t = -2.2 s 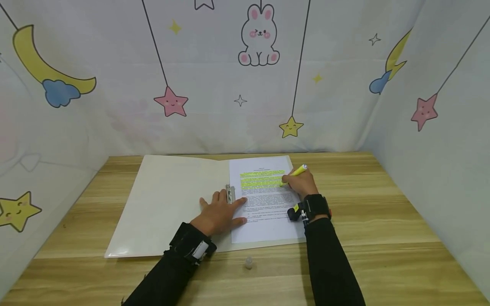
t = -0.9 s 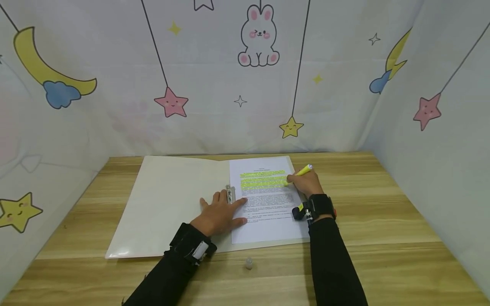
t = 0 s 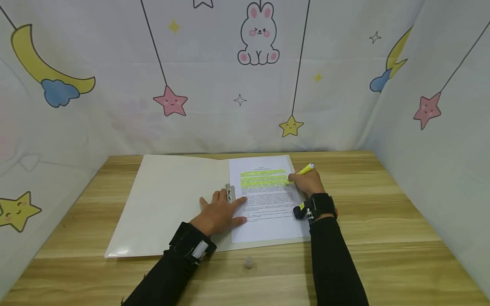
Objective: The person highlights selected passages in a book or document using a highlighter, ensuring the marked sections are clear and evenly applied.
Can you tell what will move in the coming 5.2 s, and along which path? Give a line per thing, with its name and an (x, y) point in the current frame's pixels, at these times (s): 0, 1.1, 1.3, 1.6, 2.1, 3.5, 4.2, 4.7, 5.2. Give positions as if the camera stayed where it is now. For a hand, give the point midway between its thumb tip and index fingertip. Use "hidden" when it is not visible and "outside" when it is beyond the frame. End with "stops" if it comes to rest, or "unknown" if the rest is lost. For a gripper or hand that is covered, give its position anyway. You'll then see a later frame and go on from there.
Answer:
yellow highlighter: (302, 172) (305, 172) (312, 172) (300, 167) (258, 177) (256, 178) (256, 178) stops
right hand: (289, 179) (290, 178) (295, 176) (282, 172) (242, 181) (242, 183) (244, 183) stops

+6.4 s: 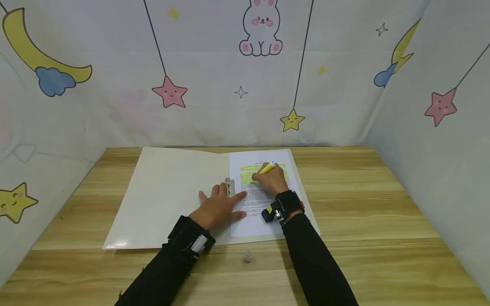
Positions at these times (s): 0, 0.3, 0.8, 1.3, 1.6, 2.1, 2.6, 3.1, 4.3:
yellow highlighter: (264, 171) (265, 171) (267, 170) (269, 171) (271, 170) (274, 170) (276, 170) (278, 169) (283, 169)
right hand: (252, 177) (254, 177) (256, 176) (258, 176) (259, 175) (262, 176) (263, 175) (267, 176) (272, 175)

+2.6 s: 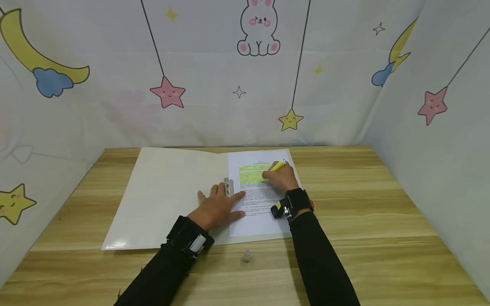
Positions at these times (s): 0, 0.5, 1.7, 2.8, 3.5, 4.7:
yellow highlighter: (274, 169) (277, 169) (282, 168) (288, 167) (294, 167) (298, 166)
right hand: (262, 175) (265, 175) (270, 175) (276, 173) (280, 173) (285, 173)

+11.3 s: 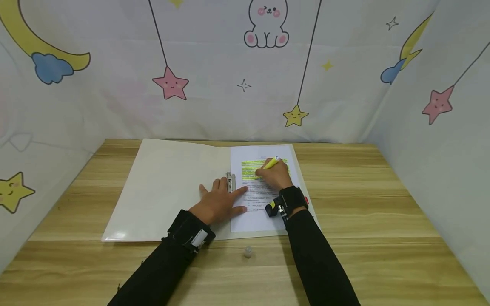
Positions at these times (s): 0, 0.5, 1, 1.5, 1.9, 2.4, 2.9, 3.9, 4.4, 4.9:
yellow highlighter: (268, 166) (270, 166) (272, 165) (274, 165) (275, 165) (276, 166) (279, 165) (284, 164) (286, 165) (289, 164)
right hand: (256, 172) (258, 172) (260, 172) (261, 172) (263, 172) (264, 172) (266, 172) (271, 171) (274, 171) (276, 171)

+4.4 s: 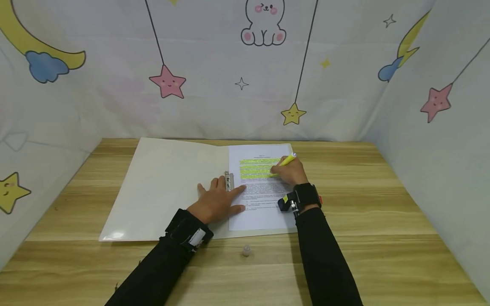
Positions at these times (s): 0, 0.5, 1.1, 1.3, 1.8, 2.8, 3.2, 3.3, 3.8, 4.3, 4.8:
yellow highlighter: (284, 163) (286, 163) (289, 163) (291, 163) (292, 162) (295, 162) (295, 162) (296, 162) (297, 162) stops
right hand: (272, 170) (273, 170) (276, 170) (277, 170) (278, 169) (281, 170) (282, 170) (282, 170) (283, 170) stops

